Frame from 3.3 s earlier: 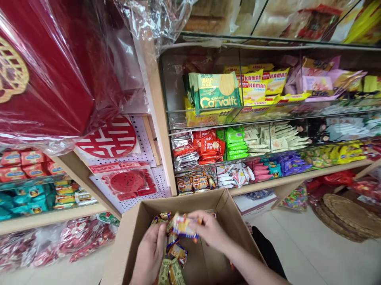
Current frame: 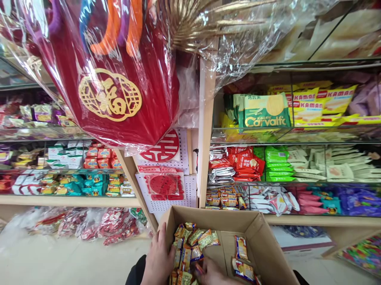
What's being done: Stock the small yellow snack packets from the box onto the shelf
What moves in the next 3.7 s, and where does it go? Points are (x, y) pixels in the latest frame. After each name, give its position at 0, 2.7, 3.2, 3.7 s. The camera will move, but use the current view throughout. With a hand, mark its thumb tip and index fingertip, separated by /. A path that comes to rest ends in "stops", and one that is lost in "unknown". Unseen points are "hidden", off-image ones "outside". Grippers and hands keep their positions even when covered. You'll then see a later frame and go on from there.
left hand: (169, 242)/(163, 223) (178, 240)/(175, 239) (175, 243)/(174, 239) (175, 245)/(174, 244)
right hand: (197, 272)/(202, 269) (216, 181)/(210, 178) unknown

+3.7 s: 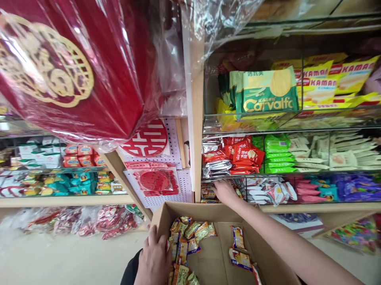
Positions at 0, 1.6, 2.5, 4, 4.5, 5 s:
yellow and blue snack packets: (240, 259) outside (207, 240) hidden hidden hidden
left hand: (167, 245)/(166, 243) (166, 249)/(166, 239) (194, 227)/(201, 233) (168, 234)/(162, 218) stops
right hand: (213, 186)/(210, 182) outside/(226, 279) (220, 224)/(218, 238) (213, 180)/(213, 177) (217, 210)/(216, 209) unknown

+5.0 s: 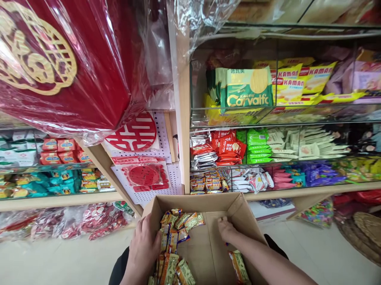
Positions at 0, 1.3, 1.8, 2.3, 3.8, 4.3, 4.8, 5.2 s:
yellow and blue snack packet: hidden (191, 230) (204, 179) hidden hidden hidden hidden hidden
yellow and orange snack packets: (239, 268) (239, 268) (239, 268) (239, 268) (239, 268) (226, 257) (212, 244) (199, 232)
left hand: (157, 228)/(152, 214) (183, 221)/(189, 229) (156, 224)/(150, 210) (156, 226)/(151, 212) (158, 230)/(159, 225) (159, 230)/(159, 223) (178, 226)/(178, 215) (187, 216)/(192, 220)

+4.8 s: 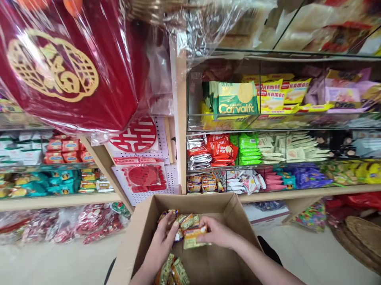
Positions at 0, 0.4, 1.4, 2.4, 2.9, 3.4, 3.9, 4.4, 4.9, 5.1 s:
yellow and orange snack packets: (205, 236) (193, 226) (213, 218) hidden hidden hidden hidden hidden hidden hidden
yellow and orange snack packets: (190, 221) (190, 221) (190, 221) (190, 221) (190, 221) (190, 221) (188, 224) (199, 232) (187, 224) (190, 225)
left hand: (175, 223)/(175, 213) (183, 213)/(187, 218) (190, 226)/(187, 209) (155, 229)/(149, 211) (155, 228)/(149, 211) (153, 229)/(148, 211) (152, 231)/(147, 211) (152, 228)/(149, 210) (177, 213)/(182, 222) (180, 216)/(183, 227)

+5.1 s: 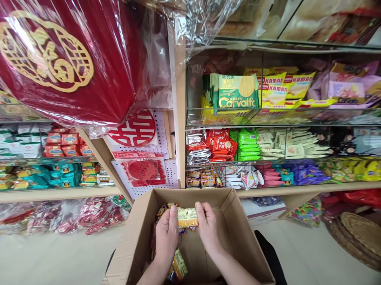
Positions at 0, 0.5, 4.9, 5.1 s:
yellow and orange snack packets: (188, 217) (183, 216) (189, 214) (187, 195)
left hand: (178, 208)/(180, 218) (181, 206)/(192, 208) (187, 214)/(186, 213) (184, 196)/(179, 192)
right hand: (198, 205)/(198, 215) (183, 236)/(183, 234) (233, 204)/(227, 179) (207, 183)/(201, 180)

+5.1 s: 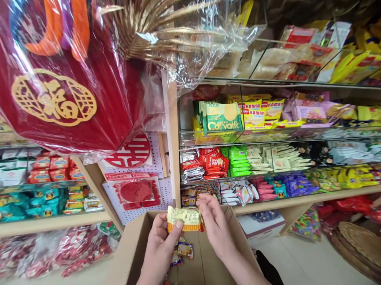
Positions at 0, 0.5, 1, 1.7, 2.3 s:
yellow and orange snack packets: (185, 219) (191, 237) (192, 240) (191, 240) (179, 235)
left hand: (181, 221)/(176, 216) (177, 222)/(175, 236) (177, 229)/(178, 239) (177, 228)/(177, 231) (174, 220)/(183, 214)
right hand: (204, 205)/(198, 201) (202, 214)/(205, 228) (206, 211)/(204, 227) (203, 213)/(203, 229) (206, 231)/(207, 243)

